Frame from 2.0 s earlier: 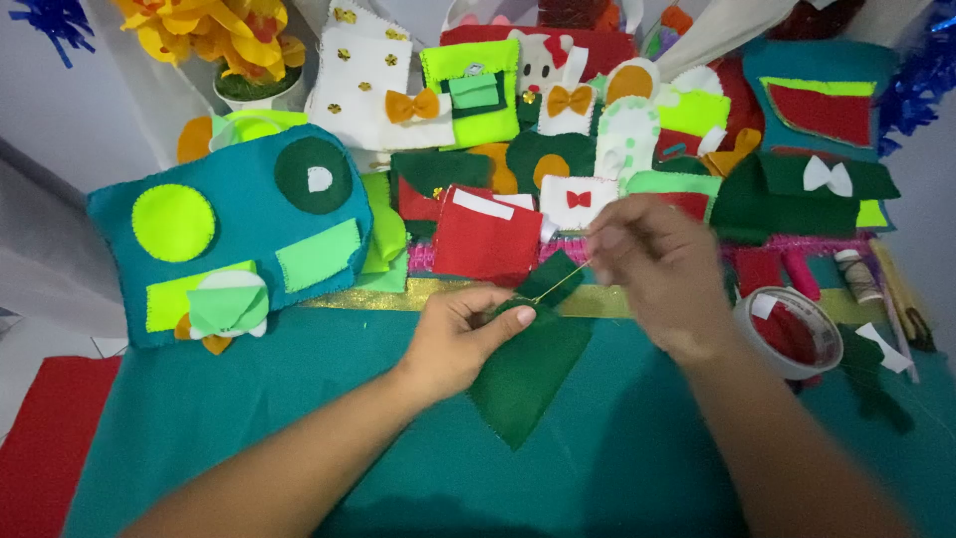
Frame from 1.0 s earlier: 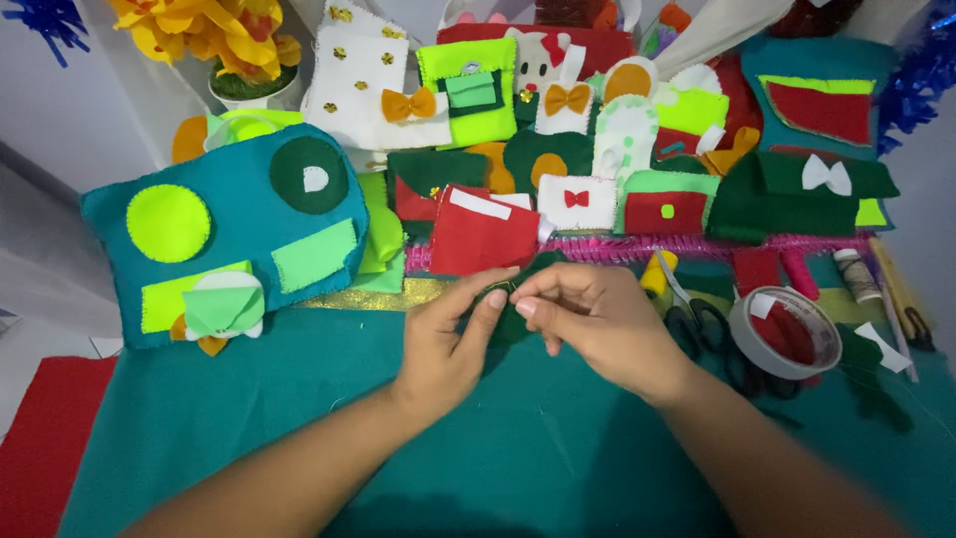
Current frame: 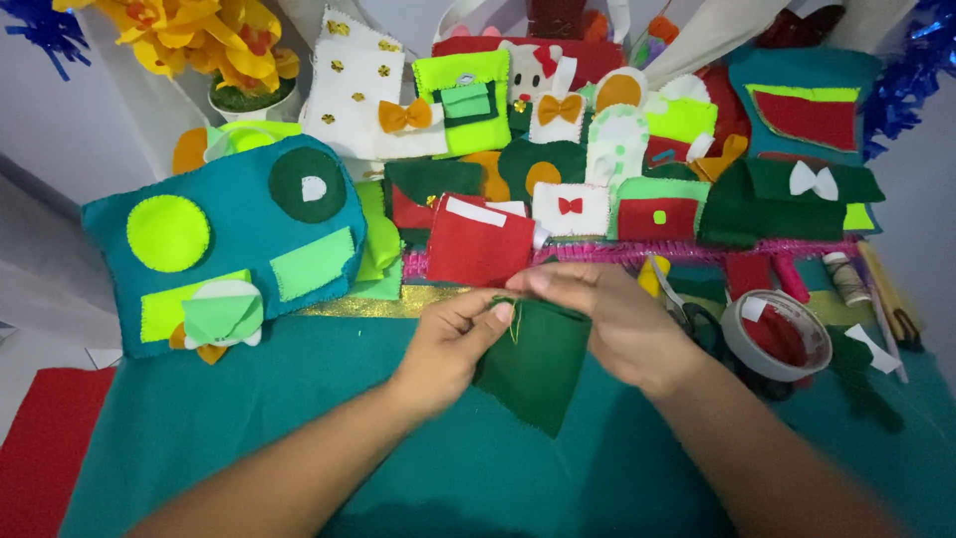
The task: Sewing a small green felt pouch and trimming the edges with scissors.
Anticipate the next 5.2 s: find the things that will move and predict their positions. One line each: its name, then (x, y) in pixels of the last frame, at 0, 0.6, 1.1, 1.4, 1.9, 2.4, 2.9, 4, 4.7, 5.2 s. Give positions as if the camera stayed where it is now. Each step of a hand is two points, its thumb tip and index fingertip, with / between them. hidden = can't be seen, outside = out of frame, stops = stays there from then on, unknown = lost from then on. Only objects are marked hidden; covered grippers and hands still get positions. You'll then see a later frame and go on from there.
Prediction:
dark green felt pouch: (538, 359) (524, 367) (515, 358) (512, 358) (514, 361) (523, 340) (510, 305) (511, 306) (534, 354) (531, 362)
sewing needle with yellow thread: (521, 290) (531, 294) (552, 263) (548, 268) (525, 293) (572, 272) (504, 304) (510, 302) (522, 290) (552, 273)
left hand: (509, 307)/(529, 295) (508, 305)/(530, 303) (506, 295)/(520, 294) (505, 298)/(520, 293) (512, 300)/(525, 298) (498, 295)/(514, 286) (488, 295)/(508, 274) (496, 306)/(515, 279) (502, 300)/(524, 295) (508, 308)/(530, 306)
right hand: (529, 280)/(509, 281) (538, 278)/(521, 272) (544, 283)/(525, 291) (541, 289)/(526, 296) (525, 295)/(513, 299) (600, 264)/(576, 264) (513, 321)/(506, 305) (516, 316)/(501, 311) (521, 284)/(503, 274) (569, 249)/(559, 257)

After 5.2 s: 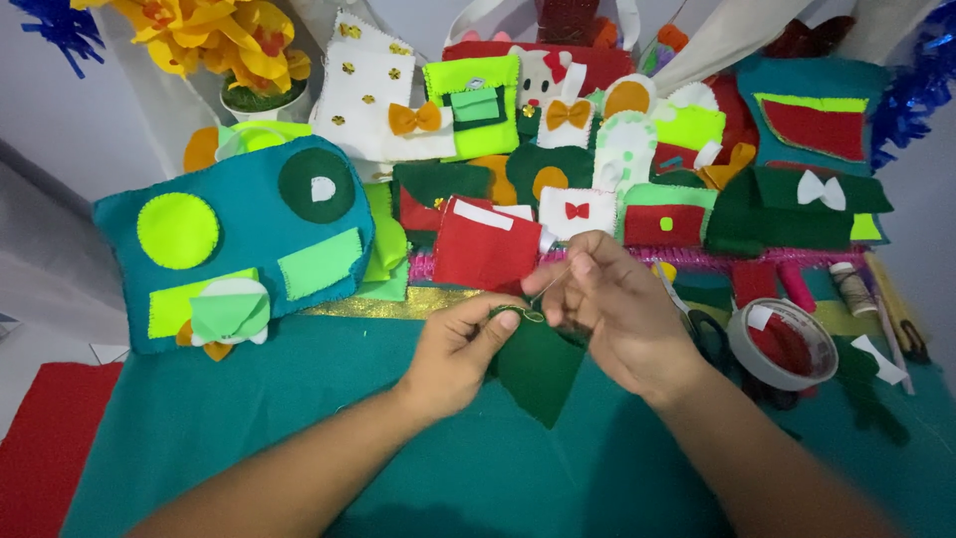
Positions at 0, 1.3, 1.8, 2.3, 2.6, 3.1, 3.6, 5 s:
sewing needle with yellow thread: (559, 276) (541, 286) (535, 287) (536, 290) (535, 294) (537, 300) (540, 291) (535, 300)
right hand: (576, 253)/(566, 261) (551, 293)/(543, 298) (543, 299)/(535, 302) (543, 300)/(542, 305) (542, 295)/(529, 302) (545, 304)/(527, 302) (549, 291)/(539, 290) (552, 303)/(533, 307)

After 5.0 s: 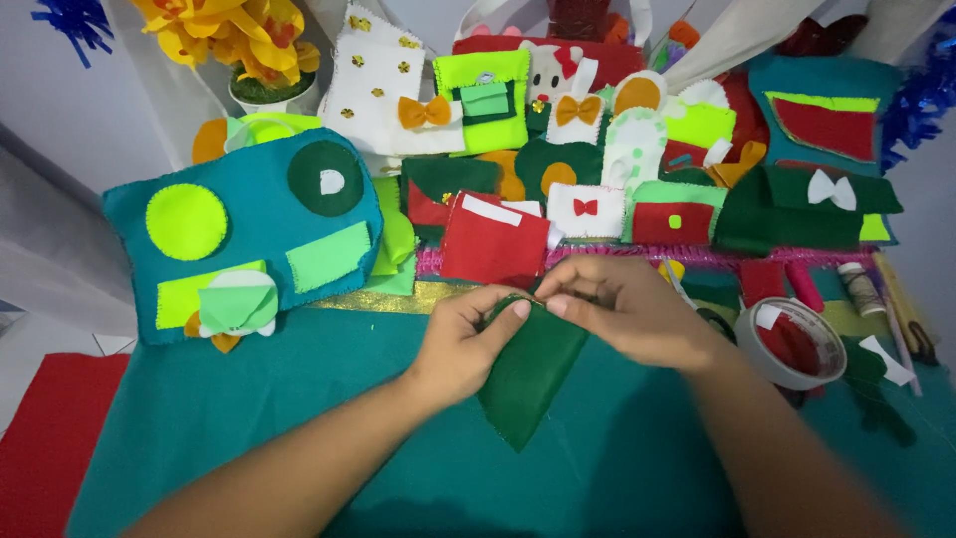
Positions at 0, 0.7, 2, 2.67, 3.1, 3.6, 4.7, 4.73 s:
dark green felt pouch: (530, 368) (533, 360) (526, 294) (527, 308) (546, 312) (545, 372) (541, 365) (541, 365)
sewing needle with yellow thread: (545, 296) (580, 249) (524, 296) (533, 299) (581, 246) (555, 274) stops
left hand: (531, 297)/(547, 295) (527, 298)/(541, 293) (509, 298)/(537, 268) (513, 308)/(537, 272) (506, 301)/(531, 281) (518, 312)/(547, 300) (514, 300)/(541, 285) (514, 300)/(541, 286)
right hand: (562, 299)/(543, 303) (595, 245)/(580, 244) (534, 307)/(528, 301) (543, 304)/(531, 309) (602, 237)/(584, 239) (541, 283)/(539, 286) (590, 278)/(550, 291) (589, 278)/(550, 291)

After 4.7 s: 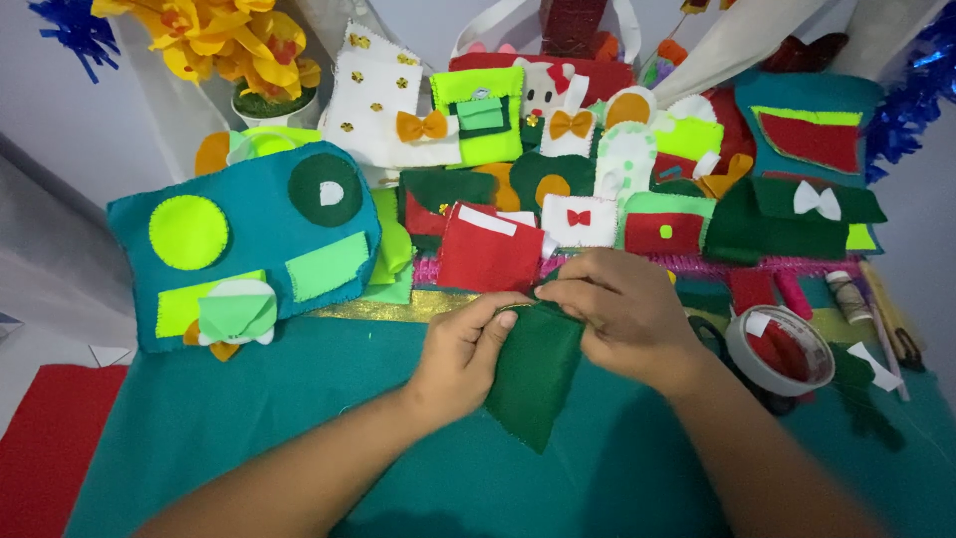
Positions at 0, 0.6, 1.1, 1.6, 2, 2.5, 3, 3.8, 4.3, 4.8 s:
dark green felt pouch: (533, 371) (527, 367) (527, 367) (525, 366) (526, 366) (527, 367) (528, 367) (528, 352) (516, 321) (515, 319)
sewing needle with yellow thread: (544, 287) (536, 288) (536, 290) (534, 289) (534, 288) (531, 293) (539, 298) (576, 268) (532, 307) (522, 307)
left hand: (507, 308)/(533, 294) (505, 305)/(528, 299) (506, 306)/(526, 309) (508, 305)/(525, 313) (507, 305)/(524, 314) (511, 304)/(526, 308) (510, 305)/(526, 306) (507, 303)/(521, 296) (494, 299)/(511, 285) (498, 305)/(522, 281)
right hand: (579, 286)/(541, 298) (559, 286)/(538, 290) (554, 296)/(532, 297) (559, 295)/(538, 296) (562, 293)/(537, 295) (552, 296)/(531, 296) (559, 298)/(532, 293) (596, 261)/(586, 261) (546, 306)/(537, 304) (523, 321)/(512, 321)

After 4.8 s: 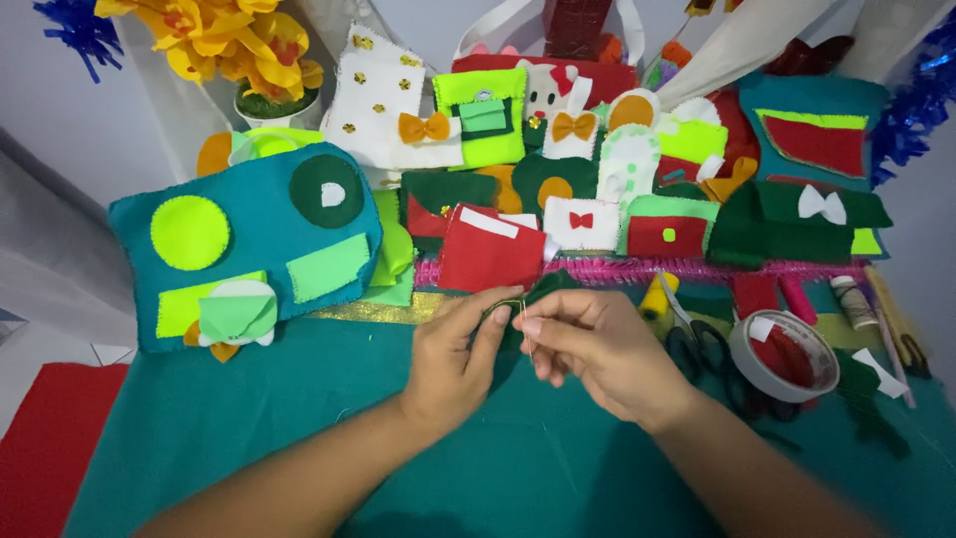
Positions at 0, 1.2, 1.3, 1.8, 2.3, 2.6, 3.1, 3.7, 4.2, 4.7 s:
dark green felt pouch: (515, 321) (529, 313) (533, 314) (535, 326) (542, 355) (543, 355) (540, 356) (539, 362) (535, 332) (537, 350)
sewing needle with yellow thread: (523, 309) (514, 289) (523, 292) (527, 292) (539, 299) (565, 277) (549, 284) (561, 284) (568, 274) (575, 270)
left hand: (499, 308)/(523, 283) (494, 299)/(513, 283) (505, 304)/(526, 288) (508, 308)/(531, 290) (514, 318)/(538, 311) (520, 320)/(543, 315) (513, 314)/(536, 311) (541, 336)/(542, 315) (525, 316)/(530, 307) (525, 320)/(534, 314)
right hand: (524, 324)/(513, 324) (521, 325)/(561, 252) (511, 337)/(551, 260) (514, 328)/(544, 265) (546, 291)/(529, 289) (580, 262)/(558, 265) (551, 288)/(539, 275) (572, 276)/(565, 271) (580, 271)/(569, 265) (592, 270)/(586, 266)

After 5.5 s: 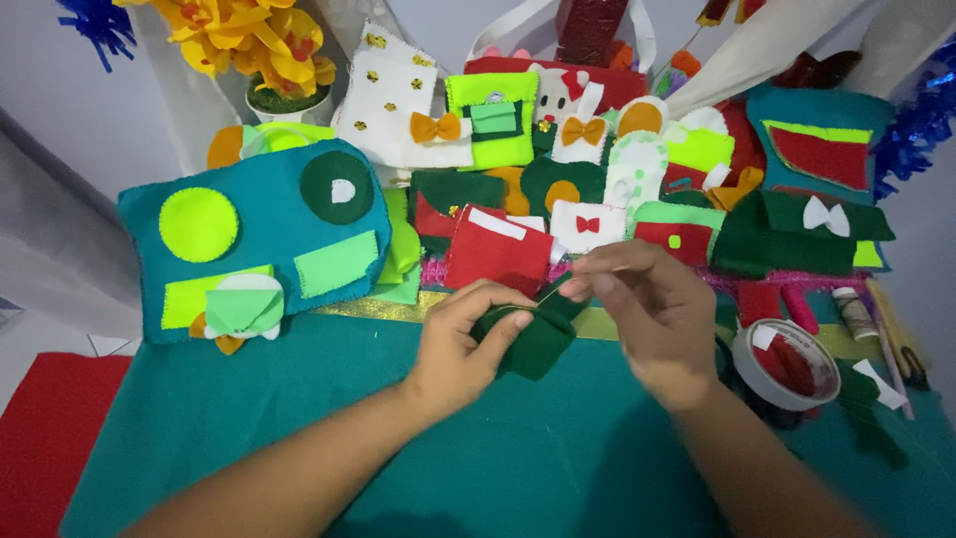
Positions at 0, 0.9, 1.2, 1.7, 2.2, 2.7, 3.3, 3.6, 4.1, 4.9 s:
dark green felt pouch: (538, 335) (555, 341) (556, 341) (556, 341) (547, 348) (547, 349) (550, 347) (551, 348) (559, 344) (562, 385)
black-handled scissors: (723, 354) (723, 354) (704, 331) (700, 299) (587, 369) (587, 370) (583, 370) (598, 357) (639, 369) (602, 332)
sewing needle with yellow thread: (589, 273) (540, 280) (544, 278) (563, 270) (569, 284) (569, 283) (578, 284) (570, 275) (527, 240) (557, 276)
left hand: (528, 311)/(535, 307) (535, 335)/(542, 274) (543, 349)/(544, 273) (552, 361)/(552, 285) (548, 368)/(561, 298) (550, 369)/(561, 300) (553, 371)/(563, 303) (548, 372)/(554, 292) (545, 349)/(523, 262) (546, 351)/(551, 289)
right hand: (601, 277)/(581, 269) (684, 330)/(676, 329) (684, 364)/(714, 334) (683, 339)/(722, 308) (588, 424)/(619, 369) (592, 432)/(622, 376) (600, 422)/(618, 376) (616, 408)/(631, 365) (644, 385)/(653, 390) (612, 366)/(597, 387)

